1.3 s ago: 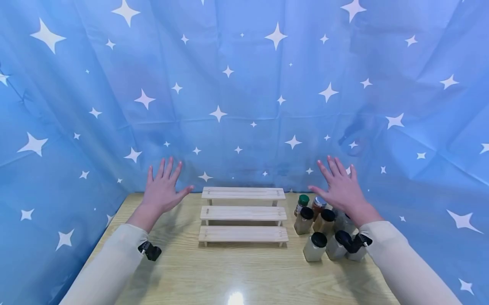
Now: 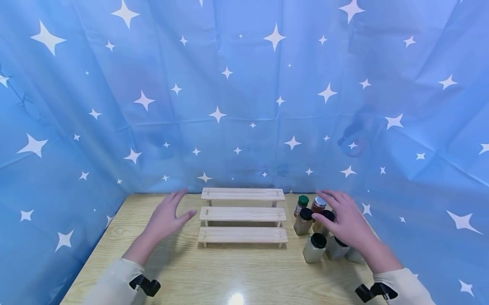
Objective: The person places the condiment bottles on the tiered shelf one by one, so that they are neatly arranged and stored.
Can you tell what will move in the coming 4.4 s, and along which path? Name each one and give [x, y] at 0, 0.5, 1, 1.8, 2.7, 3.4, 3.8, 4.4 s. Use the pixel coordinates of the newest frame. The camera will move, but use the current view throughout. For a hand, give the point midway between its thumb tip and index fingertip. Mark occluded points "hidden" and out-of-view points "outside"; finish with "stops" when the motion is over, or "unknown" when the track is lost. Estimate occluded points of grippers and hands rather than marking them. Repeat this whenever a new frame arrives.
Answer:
black-capped jar of off-white powder: [315, 247] [315, 247] [315, 247] [315, 247] [313, 247] [313, 247] [310, 244] [303, 239]
left hand: [197, 199] [201, 214] [206, 223] [209, 233] stops
right hand: [321, 203] [320, 217] [320, 227] [319, 237] [320, 239] [319, 240] [318, 236] [309, 230]

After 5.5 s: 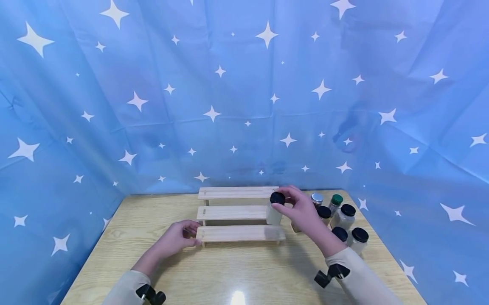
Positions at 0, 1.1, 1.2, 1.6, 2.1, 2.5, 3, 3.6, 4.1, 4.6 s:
black-capped jar of off-white powder: [275, 208] [246, 183] [243, 183] [235, 181] [223, 182] [219, 181] [215, 181] stops
right hand: [279, 198] [248, 175] [245, 174] [236, 172] [224, 172] [220, 172] [216, 173] [215, 174] [215, 173] [231, 178]

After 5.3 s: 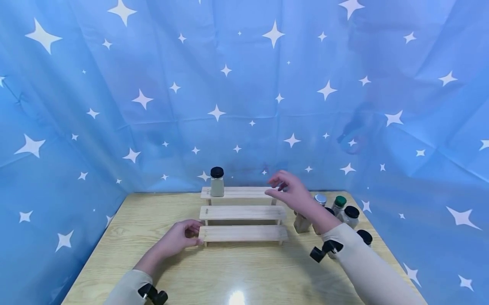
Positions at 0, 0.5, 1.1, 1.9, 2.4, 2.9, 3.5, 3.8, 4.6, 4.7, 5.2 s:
black-capped jar of grayish powder: [340, 241] [340, 241] [340, 241] [340, 241] [340, 241] [340, 241] [338, 236] [336, 231] [317, 214] [314, 212] [298, 202]
right hand: [272, 188] [306, 194] [335, 208] [345, 225] [345, 232] [344, 234] [343, 227] [340, 221] [321, 204] [317, 202] [301, 193]

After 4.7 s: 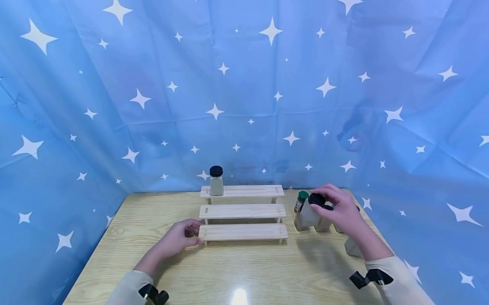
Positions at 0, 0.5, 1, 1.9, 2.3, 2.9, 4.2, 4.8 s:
black-capped jar of grayish powder: [312, 210] [297, 201] [281, 191] [257, 179] [250, 178] [246, 179] stops
right hand: [317, 200] [300, 191] [284, 182] [258, 170] [251, 169] [246, 170] [244, 172] [252, 171]

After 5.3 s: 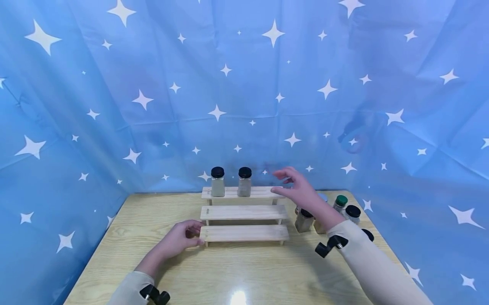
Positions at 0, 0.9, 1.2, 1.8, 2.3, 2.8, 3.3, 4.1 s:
black-capped jar of white granules: [367, 236] [367, 236] [367, 236] [367, 236] [367, 236] [367, 236] [357, 241] [359, 241]
right hand: [278, 182] [326, 202] [344, 207] [358, 222] [363, 226] [365, 229] [365, 231] [363, 233]

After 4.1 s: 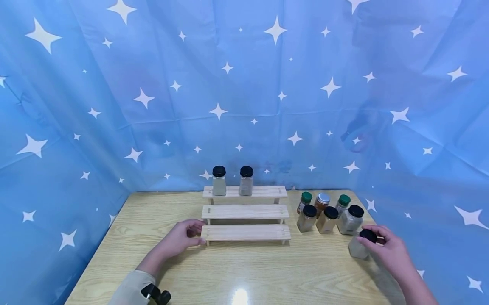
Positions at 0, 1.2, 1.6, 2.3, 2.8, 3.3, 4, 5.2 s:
black-capped jar of white granules: [362, 244] [341, 216] [328, 203] [301, 186] [284, 181] [274, 180] [270, 182] [269, 181]
right hand: [366, 233] [345, 205] [330, 192] [302, 176] [284, 171] [274, 171] [271, 173] [270, 173]

